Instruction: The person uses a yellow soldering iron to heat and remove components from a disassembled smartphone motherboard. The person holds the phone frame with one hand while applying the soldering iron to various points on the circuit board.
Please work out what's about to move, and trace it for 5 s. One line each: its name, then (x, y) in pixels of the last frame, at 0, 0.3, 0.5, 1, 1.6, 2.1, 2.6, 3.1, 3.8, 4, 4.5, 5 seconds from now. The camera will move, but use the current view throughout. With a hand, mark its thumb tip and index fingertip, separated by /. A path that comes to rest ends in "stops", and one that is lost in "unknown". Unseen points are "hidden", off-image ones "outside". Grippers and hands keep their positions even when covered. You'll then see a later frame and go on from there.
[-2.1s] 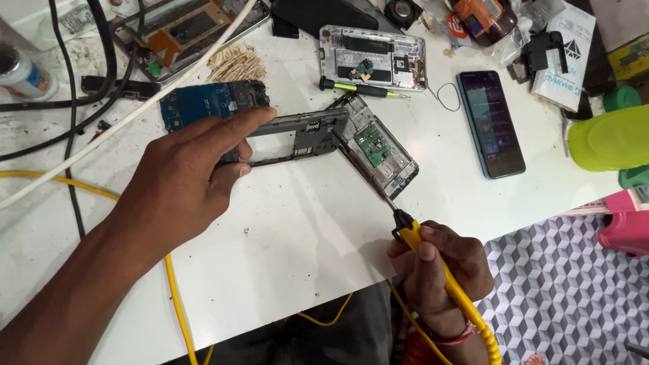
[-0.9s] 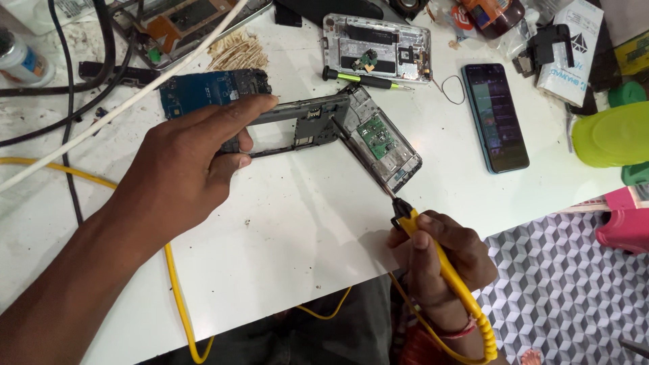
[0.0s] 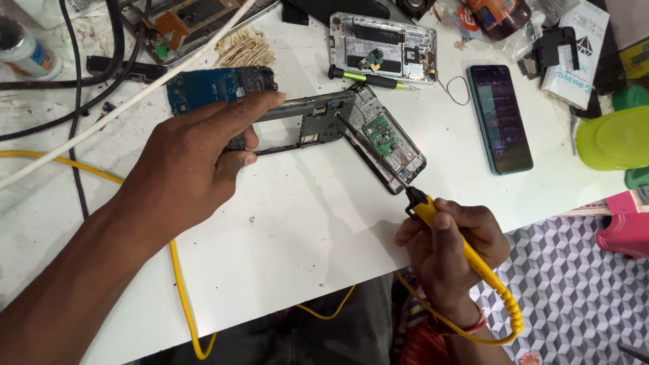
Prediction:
yellow soldering iron: (423, 207) (425, 204) (418, 210) (397, 223) (399, 221) (392, 218) (371, 221) (390, 218) (389, 214) (381, 214) (385, 219) (391, 211)
left hand: (246, 159)/(278, 95) (248, 158)/(277, 95) (247, 159)/(277, 93) (248, 162)/(278, 96) (243, 159)/(277, 96) (241, 158)/(277, 94) (249, 159)/(273, 94) (246, 159)/(274, 93) (244, 161)/(271, 91) (243, 161)/(269, 91) (244, 159)/(264, 87) (241, 155)/(262, 88)
right hand: (448, 211)/(436, 208) (450, 205)/(439, 204) (437, 212)/(432, 211) (400, 225)/(411, 225) (407, 230)/(413, 220) (385, 225)/(401, 218) (357, 244)/(365, 229) (382, 228)/(396, 222) (375, 224)/(385, 216) (366, 229)/(373, 219) (373, 229)/(377, 224) (384, 223)/(384, 216)

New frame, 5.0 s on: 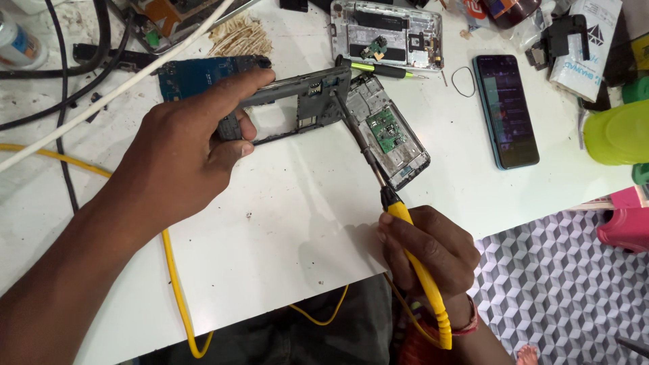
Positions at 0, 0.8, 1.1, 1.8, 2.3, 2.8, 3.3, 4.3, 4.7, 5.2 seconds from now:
yellow soldering iron: (396, 209) (394, 211) (401, 217) (451, 194) (469, 177) (457, 191) (454, 195) (448, 195) (452, 197) (445, 196)
dark gray phone frame with motherboard: (285, 105) (282, 106) (284, 107) (299, 157) (288, 134) (290, 120) (289, 111) stops
left hand: (242, 147)/(265, 77) (241, 150)/(261, 78) (242, 150)/(263, 78) (270, 207)/(288, 112) (273, 185)/(256, 61) (245, 161)/(259, 57) (248, 150)/(256, 71) stops
right hand: (389, 221)/(389, 213) (384, 220)/(386, 215) (398, 226)/(399, 222) (451, 213)/(466, 187) (532, 209)/(481, 177) (516, 202)/(468, 188) (505, 197)/(458, 189) (477, 198)/(452, 190) (461, 199)/(472, 184) (463, 194)/(448, 186)

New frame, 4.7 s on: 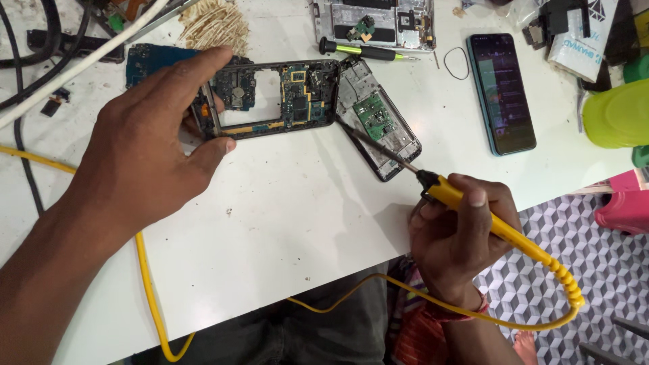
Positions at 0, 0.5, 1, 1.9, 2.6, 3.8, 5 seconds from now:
yellow soldering iron: (442, 190) (435, 189) (434, 186) (399, 203) (390, 206) (434, 193) (425, 198)
dark gray phone frame with motherboard: (269, 98) (269, 97) (267, 98) (261, 95) (261, 96) (268, 131) (227, 132)
left hand: (230, 146)/(224, 53) (230, 144)/(224, 53) (228, 144)/(224, 54) (219, 146)/(221, 64) (220, 145)/(229, 63) (204, 122)/(208, 127) (189, 119)/(182, 131)
right hand: (452, 192)/(463, 176) (454, 186)/(439, 178) (463, 183)/(442, 181) (396, 210)/(408, 199) (382, 211)/(410, 206) (458, 235)/(448, 188) (465, 211)/(439, 190)

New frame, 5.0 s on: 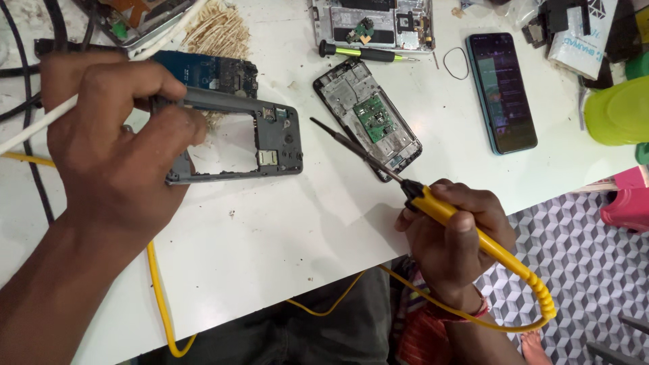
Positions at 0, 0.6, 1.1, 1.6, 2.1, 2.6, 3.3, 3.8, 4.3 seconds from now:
yellow soldering iron: (426, 201) (413, 196) (408, 194) (405, 189) (402, 183) (399, 182) (422, 183) (406, 198) (395, 195)
dark gray phone frame with motherboard: (228, 136) (230, 143) (230, 144) (230, 143) (232, 140) (239, 140) (222, 68) (253, 91) (252, 86)
left hand: (190, 123)/(184, 136) (205, 126)/(198, 134) (213, 119)/(201, 133) (213, 123)/(199, 138) (203, 119)/(199, 132) (202, 117)/(200, 137) (183, 95)/(152, 54) (211, 103)/(184, 30) (211, 99)/(182, 35)
right hand: (466, 213)/(439, 192) (445, 200)/(422, 188) (438, 190)/(414, 185) (435, 186)/(411, 181) (422, 185)/(408, 174) (410, 183)/(404, 170) (444, 208)/(434, 177) (420, 205)/(418, 186) (407, 212)/(410, 194)

